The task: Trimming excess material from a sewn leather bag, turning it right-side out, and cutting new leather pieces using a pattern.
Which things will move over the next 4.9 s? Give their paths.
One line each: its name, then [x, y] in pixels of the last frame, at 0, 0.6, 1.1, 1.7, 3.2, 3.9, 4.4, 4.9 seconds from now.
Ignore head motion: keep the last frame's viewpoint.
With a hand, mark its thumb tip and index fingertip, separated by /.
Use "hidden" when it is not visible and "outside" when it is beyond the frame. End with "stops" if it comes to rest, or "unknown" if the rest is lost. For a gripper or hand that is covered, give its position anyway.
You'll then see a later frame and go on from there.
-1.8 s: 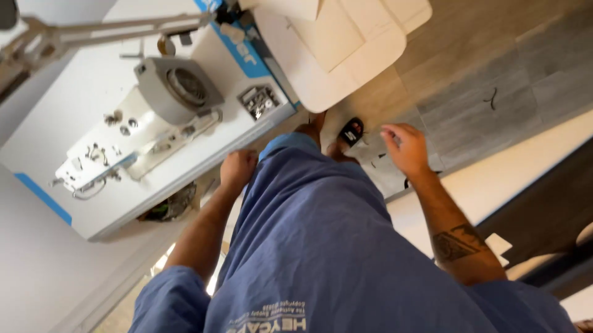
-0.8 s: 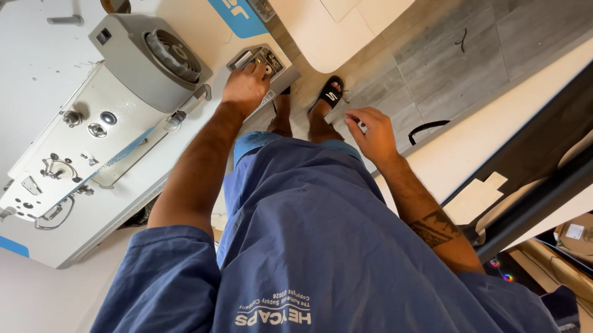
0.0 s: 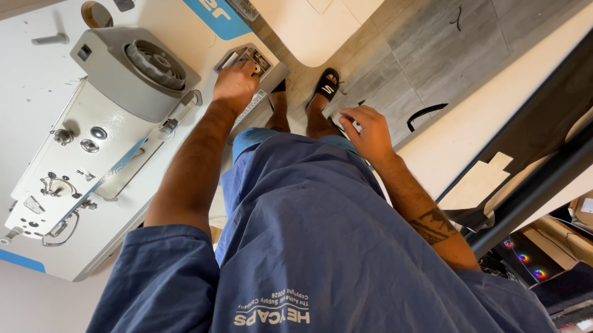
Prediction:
left hand: [244, 85]/[247, 85] [241, 86]/[241, 88] [293, 114]/[294, 115] [242, 85]/[243, 86] [248, 87]/[251, 81] [241, 87]/[245, 86] [234, 87]/[238, 90] [253, 88]/[255, 88]
right hand: [339, 119]/[339, 113] [333, 118]/[330, 113] [295, 111]/[295, 107] [317, 118]/[316, 115] [320, 128]/[317, 126] [320, 128]/[318, 127] [322, 128]/[320, 127] [314, 129]/[313, 124]

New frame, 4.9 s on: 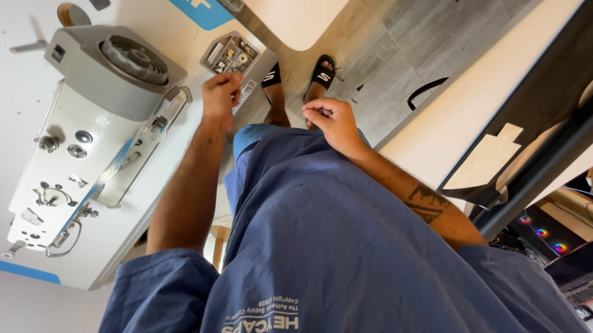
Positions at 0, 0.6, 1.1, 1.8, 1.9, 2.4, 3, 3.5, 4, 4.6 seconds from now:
black leather sheet: [528, 95] [528, 95] [528, 95] [528, 95] [528, 95] [528, 95] [538, 88] [548, 99] stops
left hand: [239, 77]/[241, 76] [324, 92]/[326, 87] [369, 110]/[369, 108] [455, 127]/[451, 117] [474, 124]/[466, 112] [492, 104]/[488, 101] [498, 122]/[498, 109] [514, 126]/[511, 122] stops
right hand: [304, 111]/[303, 107] [318, 99]/[319, 95] [434, 156]/[434, 156] [430, 186]/[432, 185] [461, 185]/[463, 184] [519, 146]/[524, 146] [531, 132]/[522, 132] [529, 131]/[521, 132] [530, 129]/[523, 133] [526, 135]/[523, 133]

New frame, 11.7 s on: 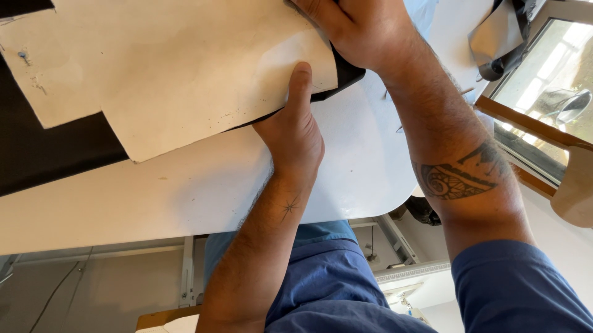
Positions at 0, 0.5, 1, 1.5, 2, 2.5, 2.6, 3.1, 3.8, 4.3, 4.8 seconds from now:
cream paper pattern: [176, 60] [175, 60] [183, 38] [184, 47] stops
black leather sheet: [37, 153] [38, 152] [43, 143] outside stops
left hand: [301, 66]/[278, 52] [304, 62]/[279, 49] [306, 101]/[308, 100] [340, 108]/[335, 41] [334, 146]/[349, 101] [208, 259]/[170, 243] [188, 267]/[147, 257] [116, 258]/[78, 241] outside unknown

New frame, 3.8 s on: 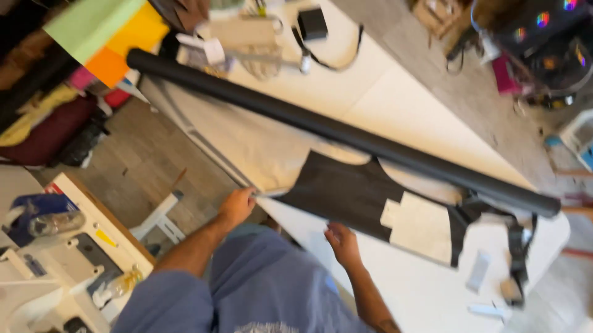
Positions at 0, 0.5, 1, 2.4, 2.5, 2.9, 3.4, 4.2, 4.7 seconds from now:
red-handled scissors: hidden outside outside [320, 256] [321, 250] [352, 267] [371, 293] [420, 323] [425, 298]
left hand: [252, 199]/[255, 191] [221, 112]/[227, 101] outside [368, 274]/[372, 280] [379, 268]/[379, 273] [445, 292]/[449, 307] [428, 276]/[422, 282] [440, 266]/[442, 264] [451, 261]/[456, 255]
right hand: [325, 232]/[328, 225] [349, 236]/[352, 237] [279, 237]/[281, 238] [351, 296]/[345, 285] [357, 295]/[352, 279] outside/[394, 307] outside/[415, 326] [433, 332]/[430, 326] [432, 299]/[432, 299]

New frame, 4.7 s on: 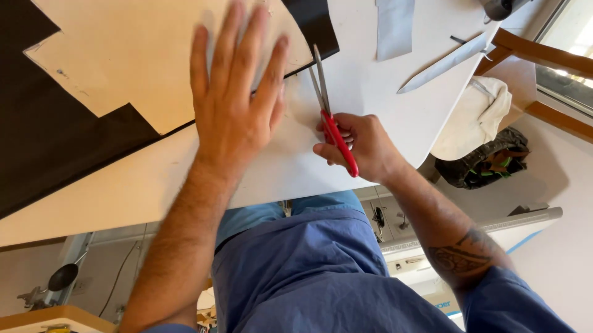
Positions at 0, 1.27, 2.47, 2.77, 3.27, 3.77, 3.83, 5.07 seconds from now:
red-handled scissors: [327, 115] [327, 96] [324, 80] [324, 80] [327, 78] [317, 50] [316, 47] [303, 20]
left hand: [275, 78]/[287, 38] [286, 53]/[252, 13] [274, 66]/[235, 13] [274, 65]/[232, 6] [272, 65]/[230, 2] [268, 67]/[225, 4] [267, 67]/[225, 3] [263, 60]/[227, 1]
right hand: [313, 149]/[321, 139] [314, 130]/[325, 121] [318, 116]/[328, 110] [320, 115]/[333, 115] [325, 114]/[333, 109] [314, 94]/[325, 84] [313, 92]/[325, 83] [307, 69]/[328, 67]

